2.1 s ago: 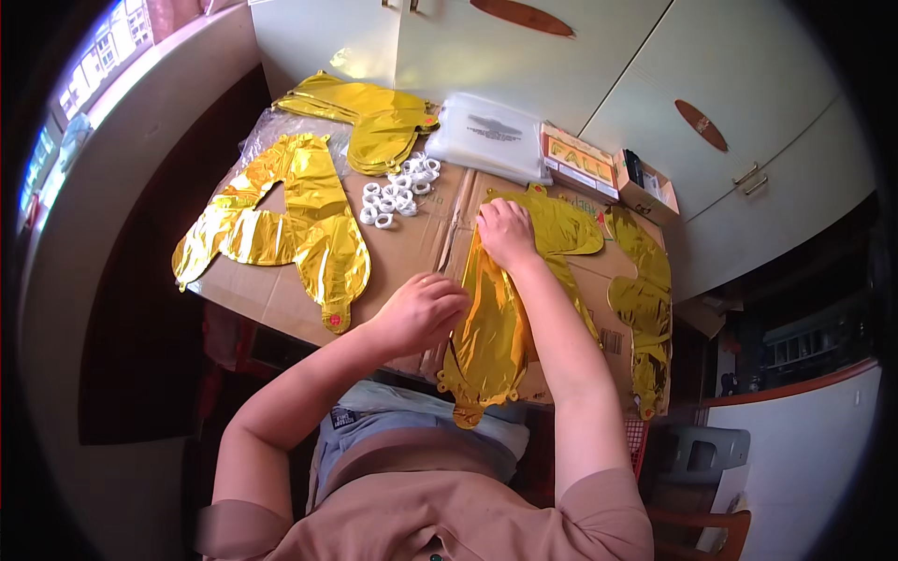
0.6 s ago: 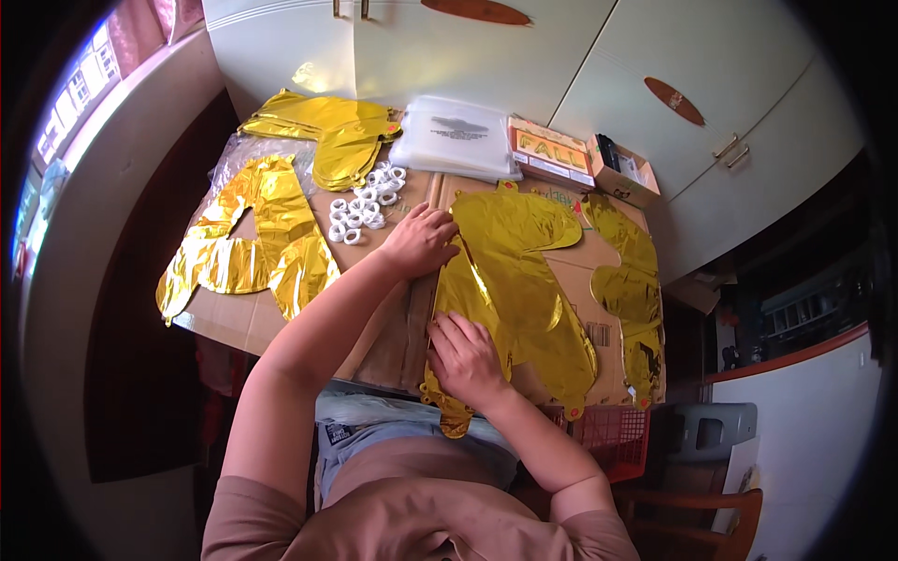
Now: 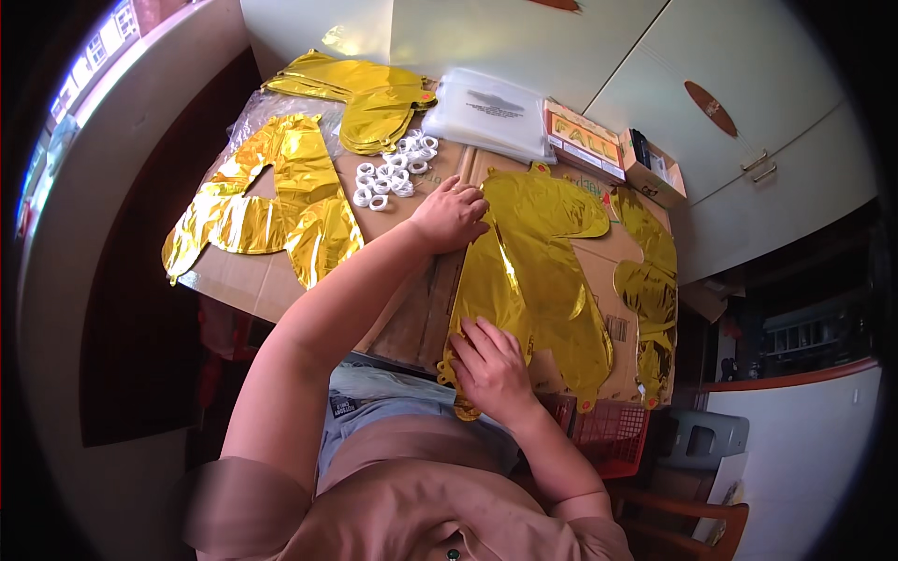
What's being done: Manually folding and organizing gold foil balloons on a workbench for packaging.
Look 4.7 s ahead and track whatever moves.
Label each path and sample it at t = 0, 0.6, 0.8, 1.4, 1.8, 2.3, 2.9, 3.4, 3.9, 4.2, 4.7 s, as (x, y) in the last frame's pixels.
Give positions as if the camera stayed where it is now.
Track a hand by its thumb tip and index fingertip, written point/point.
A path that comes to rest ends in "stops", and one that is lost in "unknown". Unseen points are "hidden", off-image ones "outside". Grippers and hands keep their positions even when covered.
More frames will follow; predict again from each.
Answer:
left hand: (483, 229)/(485, 207) (474, 274)/(482, 256) (470, 282)/(483, 254) (468, 281)/(488, 256) (474, 286)/(492, 254) (473, 289)/(492, 256) (475, 290)/(494, 257) (476, 292)/(493, 260) (477, 294)/(496, 261) (485, 290)/(499, 259) (489, 288)/(499, 254)
right hand: (458, 362)/(457, 337) (453, 365)/(454, 339) (522, 343)/(531, 327) (606, 283)/(615, 280) (583, 211)/(593, 219) (529, 204)/(538, 204) (534, 209)/(539, 190) (533, 212)/(540, 192) unknown

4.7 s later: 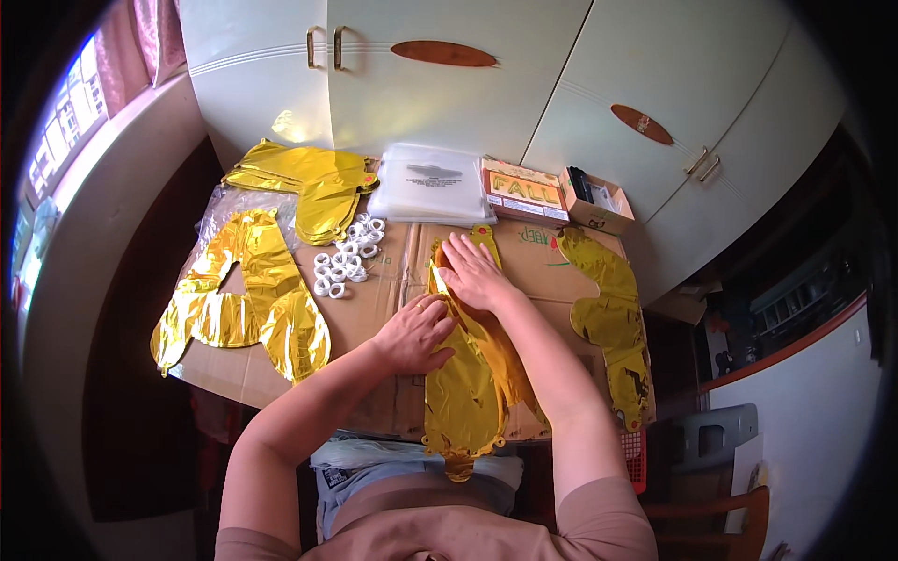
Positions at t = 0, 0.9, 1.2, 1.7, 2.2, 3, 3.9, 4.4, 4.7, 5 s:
left hand: (451, 353)/(454, 320) (448, 351)/(454, 320) (447, 350)/(456, 319) (447, 350)/(452, 318) (452, 348)/(454, 316) (466, 354)/(458, 318) (463, 355)/(460, 317) (464, 354)/(460, 317) (464, 345)/(460, 315) (478, 317)/(486, 303)
right hand: (440, 270)/(447, 240) (565, 359)/(584, 345) (567, 408)/(590, 404) (506, 406)/(517, 400) (442, 414)/(453, 409) (498, 348)/(505, 322) (500, 307)/(499, 284) (493, 315)/(496, 286) stops

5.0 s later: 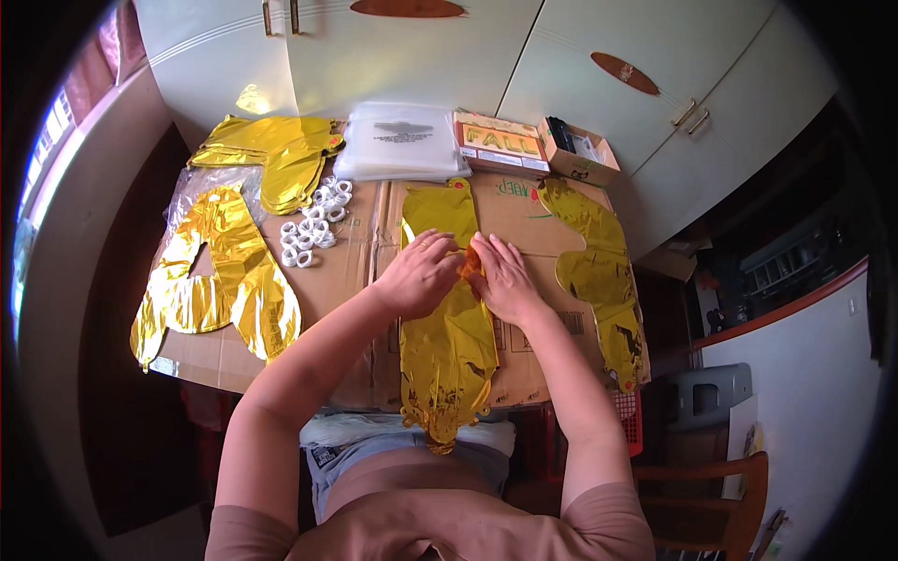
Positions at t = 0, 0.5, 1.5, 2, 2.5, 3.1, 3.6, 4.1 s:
left hand: (455, 276)/(463, 260) (462, 274)/(470, 258) (470, 273)/(479, 253) (470, 273)/(479, 251) (470, 274)/(479, 248) (472, 274)/(479, 248) (475, 275)/(482, 250) (477, 273)/(480, 242)
right hand: (472, 276)/(476, 238) (475, 276)/(492, 228) (492, 343)/(492, 305) (498, 402)/(494, 368) (476, 332)/(477, 303) (472, 354)/(475, 318) (477, 407)/(479, 371) (481, 307)/(478, 285)

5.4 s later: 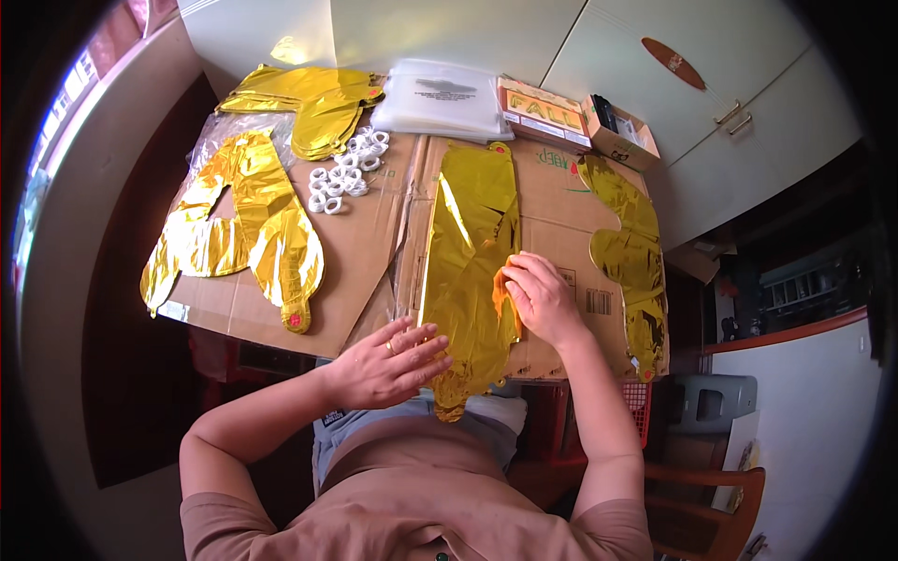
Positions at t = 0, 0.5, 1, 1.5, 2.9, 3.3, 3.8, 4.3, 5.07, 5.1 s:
stack of gold foil letter balloons: (470, 272) (471, 275) (472, 271) (473, 270) (461, 337) (467, 334) (467, 332) stops
left hand: (416, 391)/(447, 359) (428, 386)/(451, 367) (445, 280)/(453, 253) (430, 234)/(441, 210) (412, 404)/(434, 373) (479, 323)/(500, 322) (469, 325)/(483, 322) (457, 324)/(488, 323) (412, 359)/(452, 338) (408, 371)/(450, 348)
right hand: (511, 284)/(509, 269) (509, 262)/(506, 246) (509, 246)/(507, 227) (527, 255)/(534, 238) (487, 414)/(481, 401) (496, 422)/(488, 406) (497, 425)/(488, 409) (504, 413)/(499, 397) (494, 407)/(490, 395) (493, 409)/(490, 397)

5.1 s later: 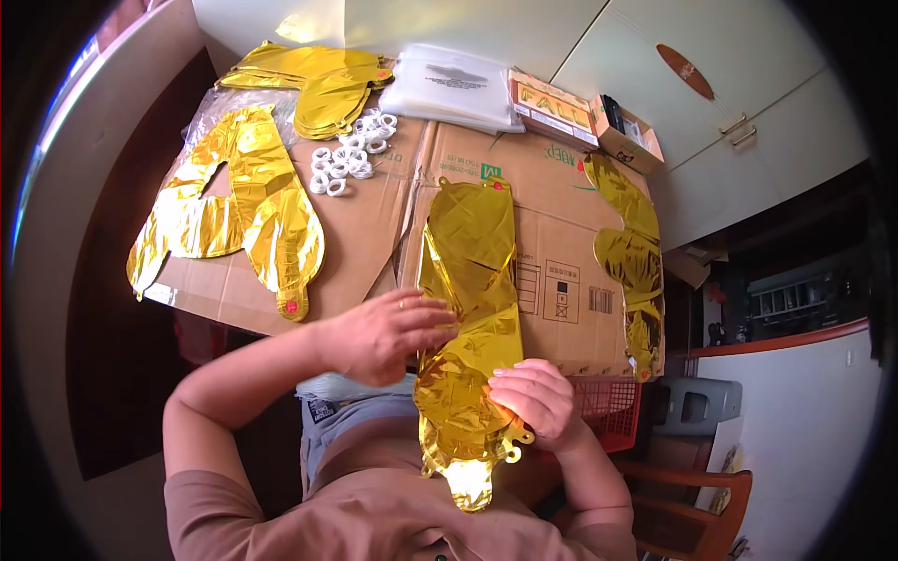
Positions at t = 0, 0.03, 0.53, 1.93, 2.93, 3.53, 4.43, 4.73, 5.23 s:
stack of gold foil letter balloons: (471, 320) (472, 321) (465, 322) (462, 326) (454, 343) (457, 357) (461, 340) (458, 348) (463, 341)
left hand: (413, 353)/(456, 332) (409, 366)/(454, 342) (416, 386)/(449, 368) (407, 361)/(424, 346) (391, 380)/(381, 337) (425, 360)/(437, 368) (438, 355)/(444, 341) (437, 366)/(445, 351) (443, 358)/(448, 348)
right hand: (499, 404)/(496, 391) (498, 406)/(495, 394) (490, 410)/(480, 396) (527, 341)/(529, 339) (500, 335)/(502, 341) (494, 363)/(487, 369) (497, 342)/(491, 353) (488, 351)/(479, 361) (493, 347)/(479, 354)

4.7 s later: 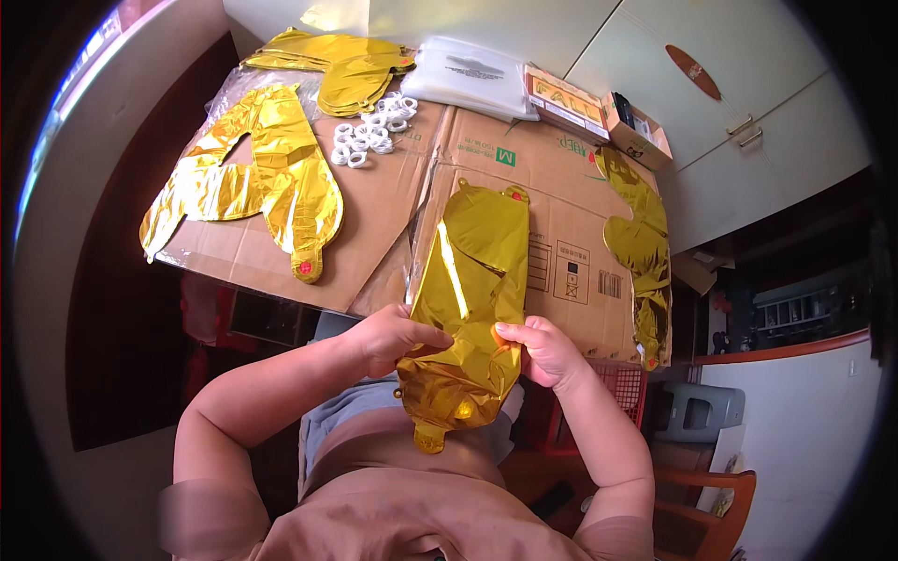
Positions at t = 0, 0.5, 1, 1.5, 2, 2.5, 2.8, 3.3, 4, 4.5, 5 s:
stack of gold foil letter balloons: (470, 320) (475, 313) (471, 316) (482, 304) (477, 311) (468, 319) (467, 317) (467, 316) (488, 264) (470, 241) (479, 241)
left hand: (448, 337)/(456, 325) (454, 330)/(459, 321) (453, 331)/(458, 325) (466, 306)/(473, 303) (460, 307)/(464, 304) (419, 286)/(413, 271) (476, 301)/(512, 288) (459, 322)/(479, 302) (448, 304)/(474, 293) (410, 247)/(416, 235) (438, 316)/(435, 271)
right hand: (499, 325)/(490, 335) (504, 321)/(489, 328) (510, 316)/(498, 325) (522, 366)/(532, 346) (506, 368)/(501, 358) (497, 379)/(490, 364) (496, 393)/(486, 380) (495, 397)/(485, 384) (515, 289)/(511, 277) (490, 243)/(502, 243) (535, 272)/(561, 236)

